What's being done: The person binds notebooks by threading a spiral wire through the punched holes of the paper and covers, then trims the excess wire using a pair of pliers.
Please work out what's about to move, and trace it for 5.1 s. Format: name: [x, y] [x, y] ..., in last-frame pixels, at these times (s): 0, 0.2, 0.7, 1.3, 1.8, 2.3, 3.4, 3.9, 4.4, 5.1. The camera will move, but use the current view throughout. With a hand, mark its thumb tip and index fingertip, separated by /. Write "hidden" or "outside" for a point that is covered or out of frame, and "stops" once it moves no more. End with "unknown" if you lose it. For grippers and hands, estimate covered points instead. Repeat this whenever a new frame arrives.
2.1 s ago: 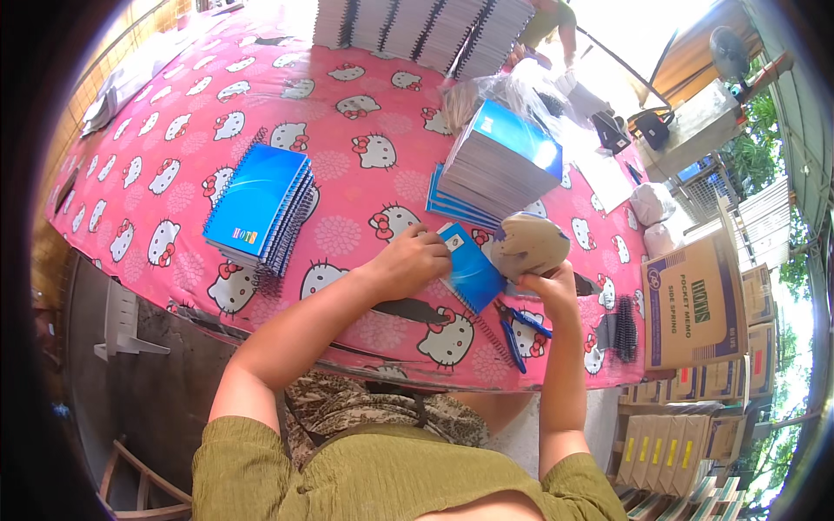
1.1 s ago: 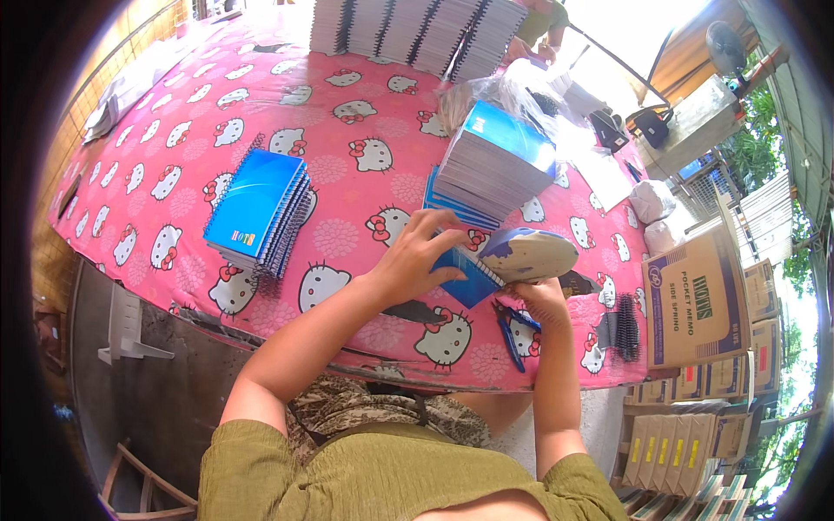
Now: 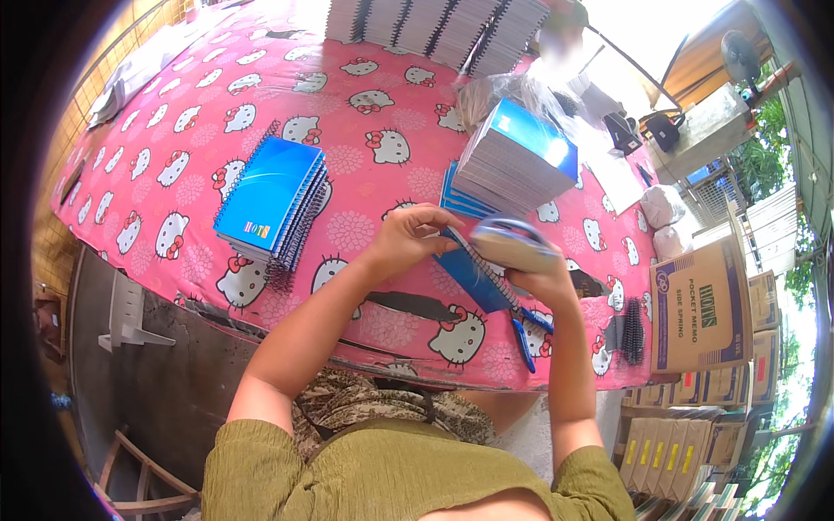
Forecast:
blue and grey slide sandal: [513, 244] [517, 241] [609, 246] [604, 253] stops
blue-handled pliers: [525, 331] [525, 331] [525, 331] [527, 334] [487, 330] [488, 335] [546, 323] [564, 331] stops
tall stack of unbound blue notebooks: [512, 160] [512, 160] [512, 160] [512, 160] [512, 160] [512, 160] [512, 160] [512, 160] [507, 164] [482, 221]
blue pocket notebook: [473, 274] [475, 275] [479, 276] [444, 252] [451, 265] [448, 268] [266, 197] [270, 190] stops
left hand: [451, 249]/[459, 224] [448, 245]/[460, 222] [456, 249]/[462, 233] [437, 287]/[450, 272] [451, 301]/[445, 292] [450, 304]/[451, 292] [321, 144]/[321, 145] [327, 146]/[335, 118] [451, 131]/[450, 159] [415, 195]/[435, 216]
right hand: [512, 276]/[510, 237] [503, 268]/[500, 231] [590, 270]/[604, 263] [515, 345]/[532, 323] [472, 349]/[495, 317] [469, 354]/[493, 325] [541, 335]/[555, 325] [570, 287]/[579, 271] [559, 168]/[514, 172] [530, 227]/[486, 225]

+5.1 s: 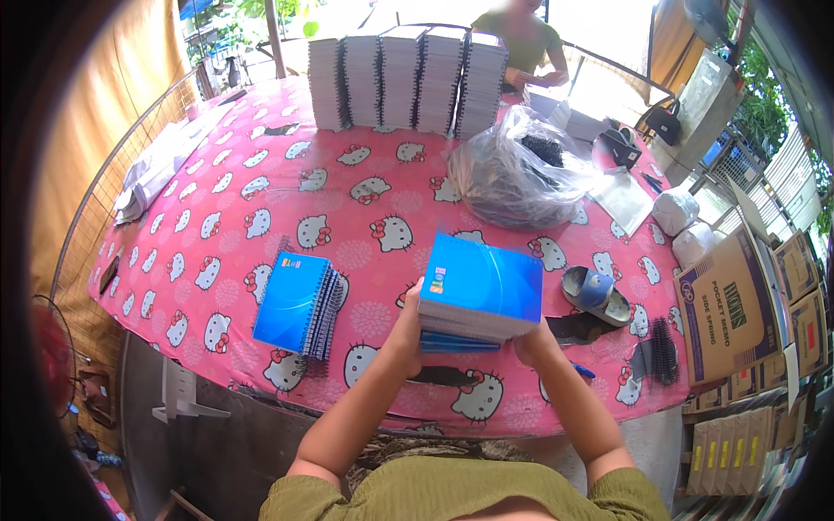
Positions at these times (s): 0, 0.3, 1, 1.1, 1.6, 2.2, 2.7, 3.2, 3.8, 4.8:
blue and grey slide sandal: [596, 294] [596, 294] [596, 294] [596, 294] [596, 294] [596, 294] [596, 294] [595, 290] [685, 263] [590, 249]
tall stack of unbound blue notebooks: [478, 293] [487, 324] stops
blue pocket notebook: [482, 277] [482, 277] [492, 300] [490, 299] [527, 299] [522, 297] [518, 298] [519, 296] [534, 293] [528, 275]
black spiral wire: hidden hidden [653, 324] [640, 307] [608, 296] [577, 280] [580, 283] [599, 301] [600, 300] [544, 248]
left hand: [420, 277]/[446, 288] [399, 283]/[405, 282] [512, 270]/[509, 260] [513, 270]/[508, 261] [532, 277]/[530, 267] [547, 279]/[541, 264] [537, 279]/[526, 258] [534, 288]/[522, 259] [547, 289]/[527, 267] [491, 270]/[481, 243]
right hand: [533, 281]/[496, 285] [524, 317]/[519, 308] [651, 326]/[654, 318] [646, 315]/[650, 305] [601, 307]/[605, 286] [577, 294]/[578, 278] [567, 276]/[576, 263] [594, 317]/[613, 295] [616, 279]/[619, 255] [596, 271]/[603, 252]

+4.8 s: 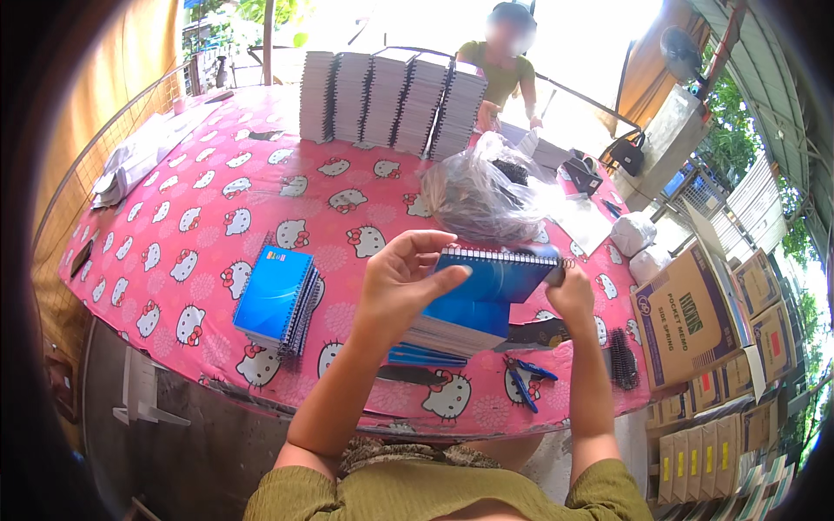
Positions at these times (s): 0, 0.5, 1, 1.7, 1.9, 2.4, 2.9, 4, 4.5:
blue and grey slide sandal: [547, 260] [543, 304] stops
blue-handled pliers: [524, 375] [518, 378] [496, 375] [500, 385] stops
blue pocket notebook: [493, 276] [456, 296] [456, 296] [271, 289] stops
blue pocket notebook: hidden [420, 283] [420, 283] [420, 283] [420, 283] [458, 304] [449, 297] [482, 296] [476, 299]
black spiral wire: [506, 257] [487, 307] [484, 309] [288, 300] [288, 300] hidden hidden hidden hidden
black spiral wire: hidden hidden hidden hidden hidden [618, 336] [566, 300] [540, 292] [533, 292]
left hand: [461, 268]/[453, 244] [473, 344]/[472, 327] [465, 350]/[468, 339] [228, 309]/[218, 307] [226, 302]/[210, 288] [471, 272]/[476, 258] [470, 278]/[468, 270] [497, 285]/[488, 265] [492, 293]/[486, 273]
right hand: [553, 284]/[560, 266] [512, 393]/[532, 369] [503, 396]/[494, 368] [500, 396]/[521, 368] [598, 342]/[616, 335] [618, 340]/[620, 338] [564, 299]/[566, 291] [532, 304]/[531, 282] [536, 284]/[534, 268]

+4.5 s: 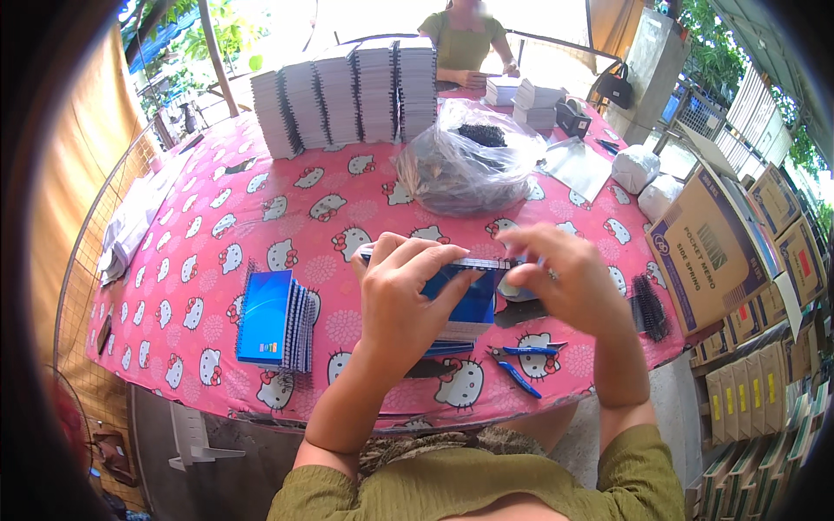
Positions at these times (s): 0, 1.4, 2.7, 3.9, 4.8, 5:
blue and grey slide sandal: [516, 285] [536, 199] [525, 278] stops
blue-handled pliers: [519, 361] [519, 361] [524, 349] [473, 367] [522, 361] [522, 361]
blue pocket notebook: [456, 284] [459, 279] [430, 278] [391, 284] [258, 308] [258, 308]
black spiral wire: [519, 264] [502, 258] [468, 279] [416, 284] [300, 304] [300, 304]
left hand: [471, 275]/[459, 255] [429, 264]/[406, 235] [438, 333]/[447, 323] [390, 313]/[385, 305] [204, 311]/[217, 287] [210, 357]/[218, 323]
right hand: [520, 254]/[515, 237] [517, 238]/[503, 197] [522, 366]/[531, 336] [482, 379]/[477, 354] [319, 378]/[305, 354] [295, 246]/[297, 237]

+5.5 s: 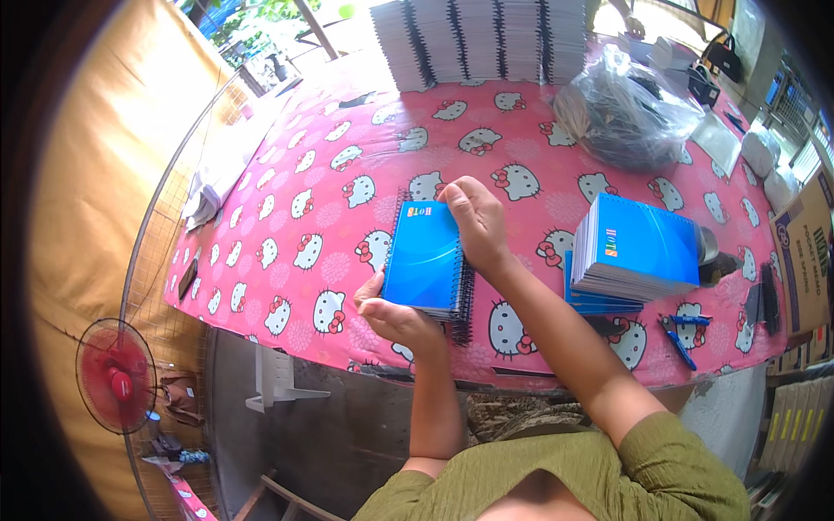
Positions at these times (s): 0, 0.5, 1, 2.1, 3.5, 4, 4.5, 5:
blue and grey slide sandal: [705, 244] [705, 244] [705, 244] [705, 244] [705, 244] [705, 244] [705, 244] [795, 198]
blue pocket notebook: [645, 240] [645, 240] [645, 240] [645, 240] [672, 247] [665, 245] [658, 244] [671, 249]
black spiral wire: hidden hidden hidden hidden [701, 238] [697, 236] [727, 266] [732, 265]
left hand: [361, 305]/[381, 274] [349, 229]/[403, 226] [344, 245]/[397, 228] [315, 349]/[302, 306] [701, 236]/[689, 220] [691, 240]/[685, 217] [688, 247]/[681, 223] [695, 247]/[681, 222]
right hand: [449, 187]/[444, 202] [481, 245]/[485, 230] [462, 246]/[473, 223] [697, 288]/[720, 257] [721, 242]/[716, 221] [720, 244]/[725, 231] [730, 217]/[727, 195] [755, 215]/[745, 177]

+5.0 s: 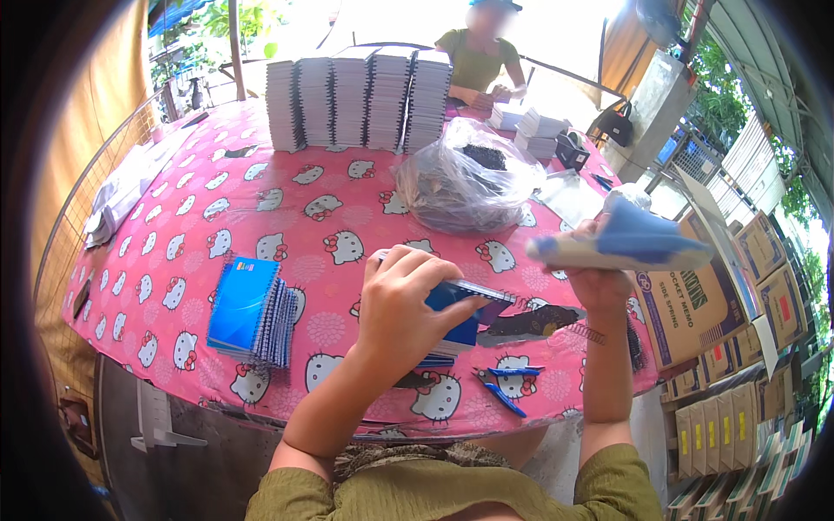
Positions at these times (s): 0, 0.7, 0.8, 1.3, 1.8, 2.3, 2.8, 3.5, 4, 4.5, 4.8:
blue and grey slide sandal: [619, 244] [542, 216] [480, 235] [510, 287] [500, 290] stops
blue-handled pliers: [502, 383] [502, 383] [502, 383] [502, 383] [514, 379] [458, 391] [511, 376] stops
blue pocket notebook: [463, 306] [459, 298] [455, 295] [447, 293] [429, 302] [423, 304] [242, 302] stops
blue pocket notebook: hidden hidden hidden hidden [383, 289] [383, 289] [383, 289] [432, 311] [449, 305] stops
black spiral wire: [547, 317] [506, 284] [493, 281] [486, 269] [464, 318] [461, 313] [267, 310] hidden hidden hidden hidden
black spiral wire: hidden hidden hidden hidden hidden hidden hidden [628, 318] [546, 299] [513, 289] [514, 294]
left hand: [476, 303]/[455, 282] [429, 282]/[408, 245] [420, 279]/[405, 247] [428, 285]/[410, 267] [452, 359]/[439, 352] [438, 357]/[427, 356] [206, 316]/[199, 315] [451, 284]/[448, 274] [454, 285]/[451, 274] [472, 297]/[457, 283] [468, 297]/[458, 281]
right hand: [565, 267]/[558, 232] [523, 248]/[511, 223] [492, 252]/[485, 224] [523, 301]/[533, 279] [507, 399]/[518, 368] [486, 387]/[455, 398] [532, 369]/[554, 344] [623, 326]/[631, 324] [536, 309]/[538, 291] [512, 292]/[504, 279] [502, 298]/[505, 285]

